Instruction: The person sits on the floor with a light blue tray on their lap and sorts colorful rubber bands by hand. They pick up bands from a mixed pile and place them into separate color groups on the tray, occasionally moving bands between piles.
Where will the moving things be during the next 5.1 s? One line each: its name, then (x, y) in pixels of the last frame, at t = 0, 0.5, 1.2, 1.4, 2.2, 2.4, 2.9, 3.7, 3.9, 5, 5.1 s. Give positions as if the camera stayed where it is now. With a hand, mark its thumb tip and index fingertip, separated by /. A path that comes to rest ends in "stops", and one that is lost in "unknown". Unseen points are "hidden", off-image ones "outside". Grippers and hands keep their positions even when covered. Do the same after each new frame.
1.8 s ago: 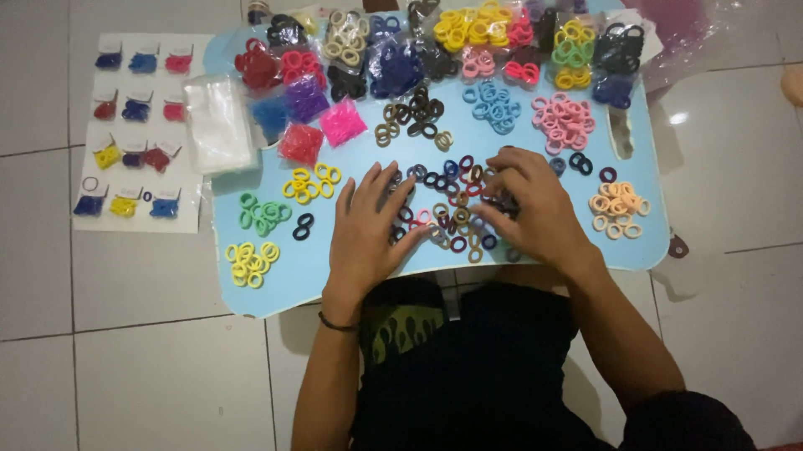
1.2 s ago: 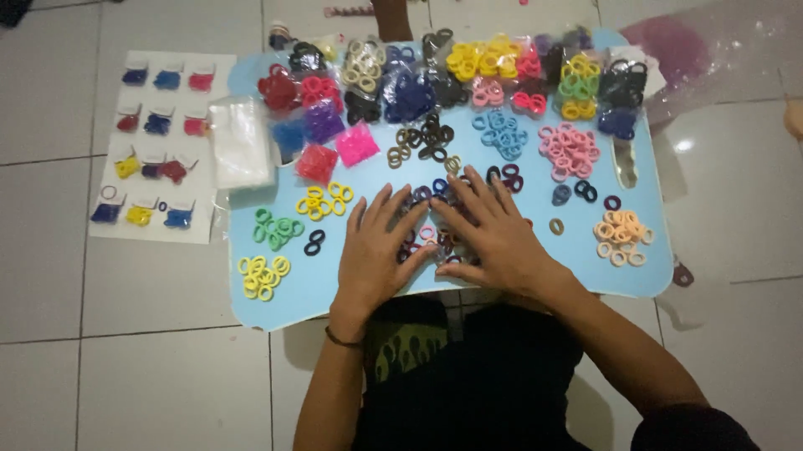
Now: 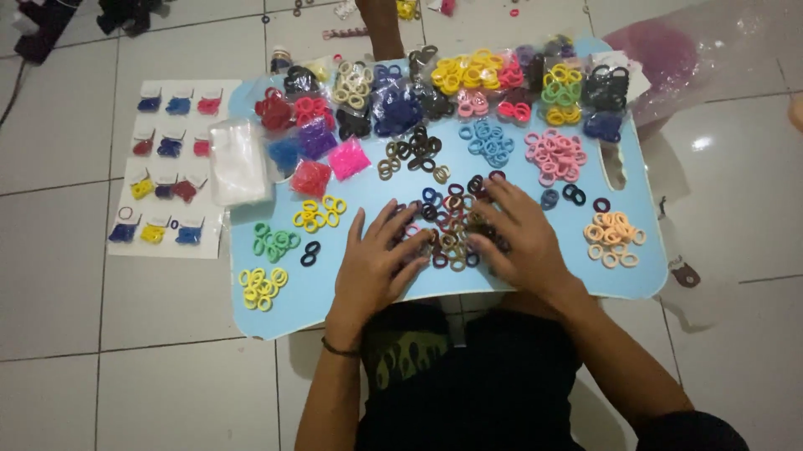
olive tan rubber band: (442, 174) (446, 170) (446, 129) (454, 130) (431, 151) (434, 147) (417, 155) hidden hidden hidden hidden
left hand: (430, 261)/(433, 232) (422, 252)/(408, 212) (421, 250)/(404, 207) (420, 249)/(405, 209) (419, 243)/(405, 208) (407, 231)/(399, 201) (407, 159)/(405, 153) (384, 150)/(387, 141) (405, 160)/(408, 151) (429, 179)/(424, 174) (430, 189)/(428, 182)
right hand: (467, 236)/(471, 200) (439, 176)/(447, 170) (447, 127)/(451, 130) (454, 128)/(459, 130) (436, 152)/(435, 146) (438, 153)/(433, 145) (444, 157)/(443, 138) (465, 135)/(459, 124) (461, 138)/(455, 132) (452, 136)/(448, 132) (453, 137)/(448, 135)

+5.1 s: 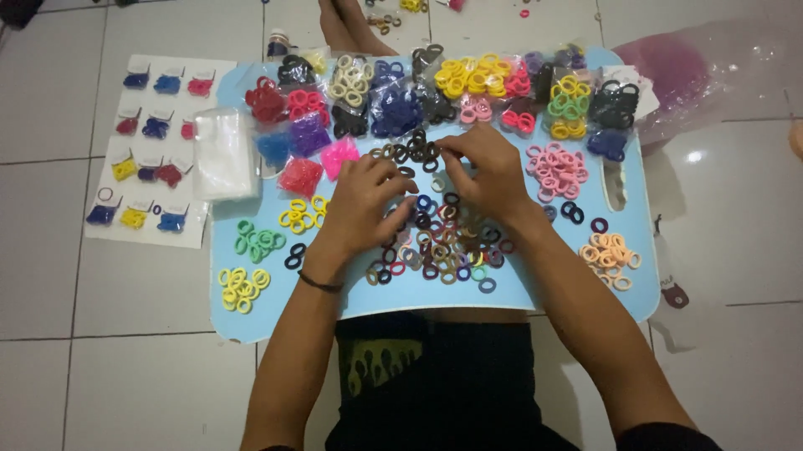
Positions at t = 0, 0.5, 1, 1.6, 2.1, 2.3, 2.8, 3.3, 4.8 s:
navy blue rubber band: (424, 202) (424, 202) (426, 167) (428, 151) (430, 149) (430, 150) (432, 165) (448, 148) hidden
left hand: (417, 198)/(415, 190) (407, 198)/(405, 194) (403, 190)/(403, 184) (419, 217)/(411, 212) (409, 203)/(407, 197) (409, 203)/(407, 197) (402, 199)/(404, 194) (404, 193)/(403, 182) (398, 185)/(399, 179)
right hand: (443, 146)/(438, 144) (425, 200)/(427, 195) (429, 175)/(433, 169) (432, 160)/(434, 157) (434, 158)/(437, 158) (433, 158)/(437, 157) (438, 168)/(441, 171) (458, 157)/(458, 158) (463, 247)/(456, 240)

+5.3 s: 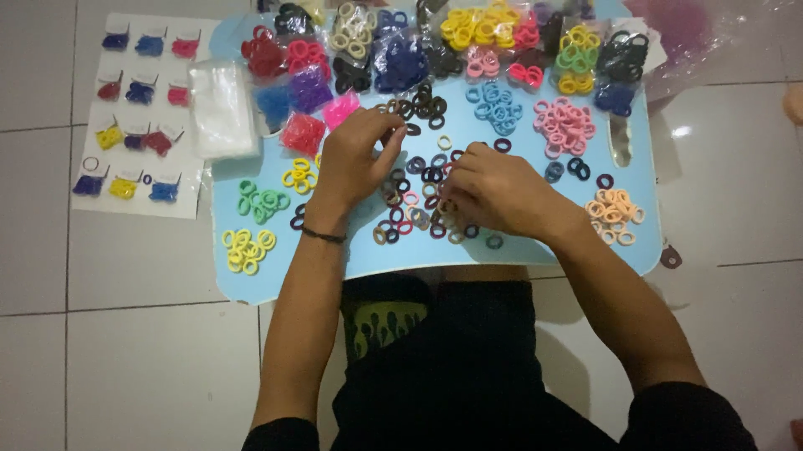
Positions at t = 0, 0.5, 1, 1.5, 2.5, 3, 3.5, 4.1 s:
brown rubber band: hidden hidden (430, 188) (382, 191) (388, 181) (391, 131) (380, 130) (390, 118)
left hand: (403, 131)/(402, 129) (408, 136)/(407, 132) (437, 192)/(424, 186) (373, 189)/(376, 181) (389, 185)/(388, 178) (389, 134)/(380, 133) (374, 140)/(378, 136) (389, 131)/(393, 114)
right hand: (453, 197)/(458, 191) (453, 204)/(446, 194) (457, 207)/(450, 198) (454, 198)/(445, 189) (467, 156)/(463, 151) (474, 128)/(473, 122) (477, 121)/(475, 115) (480, 117)/(478, 115)

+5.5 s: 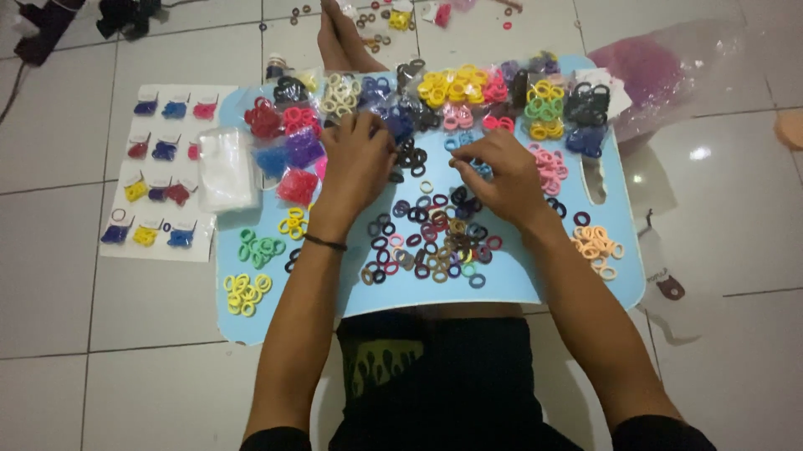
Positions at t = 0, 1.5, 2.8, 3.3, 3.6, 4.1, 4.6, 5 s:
left hand: (392, 159)/(387, 151) (383, 91)/(377, 77) (384, 100)/(373, 46) (393, 126)/(384, 92) (376, 222)/(375, 195) (404, 242)/(405, 218) (373, 225)/(373, 208) (362, 223)/(362, 208)

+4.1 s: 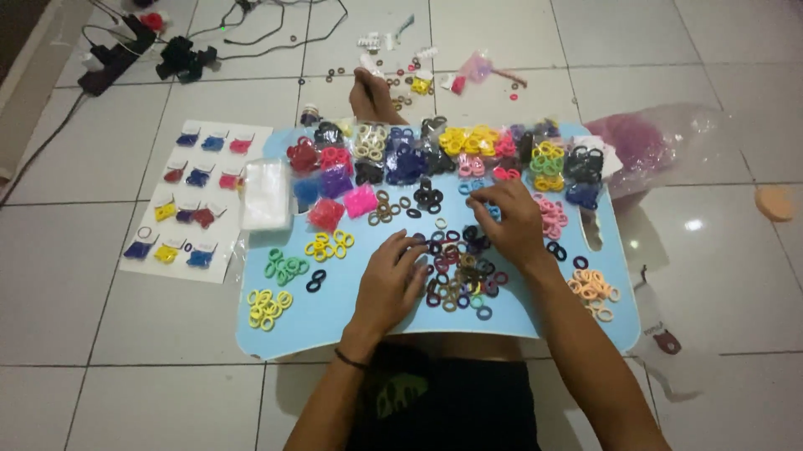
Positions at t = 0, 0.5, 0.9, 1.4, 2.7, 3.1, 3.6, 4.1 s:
left hand: (425, 268)/(427, 246) (397, 249)/(399, 233) (388, 246)/(389, 233) (378, 247)/(379, 233) (390, 242)/(391, 226) (375, 278)/(377, 259) (373, 271)/(373, 266) (393, 253)/(403, 239)
right hand: (471, 198)/(473, 193) (472, 196)/(475, 194) (473, 194)/(477, 188) (474, 216)/(478, 208) (482, 209)/(477, 201) (485, 200)/(479, 197) (480, 206)/(473, 203) (477, 208)/(471, 203)

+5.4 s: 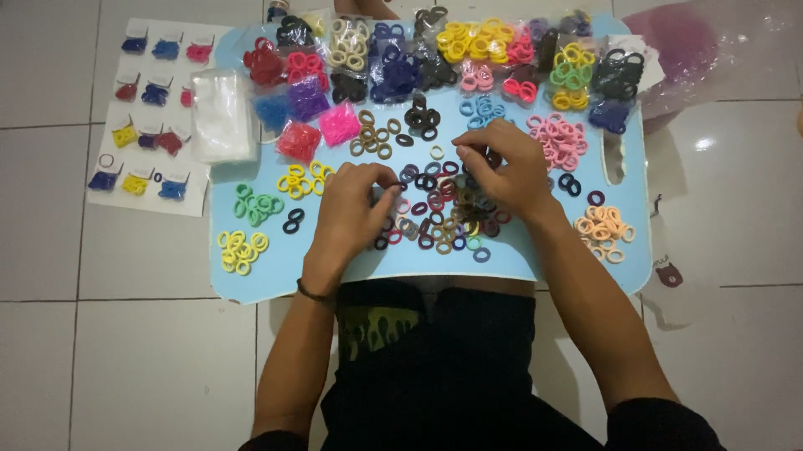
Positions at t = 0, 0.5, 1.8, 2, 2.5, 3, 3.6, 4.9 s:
left hand: (397, 194)/(395, 185) (378, 180)/(379, 174) (357, 192)/(361, 184) (357, 195)/(363, 185) (364, 198)/(366, 191) (366, 202)/(368, 194) (367, 212)/(367, 204) (365, 196)/(374, 189)
right hand: (459, 143)/(457, 143) (462, 142)/(459, 145) (421, 154)/(414, 144) (415, 159)/(408, 151) (472, 177)/(463, 159) (411, 238)/(413, 182) (495, 192)/(482, 169) (440, 163)/(439, 150)

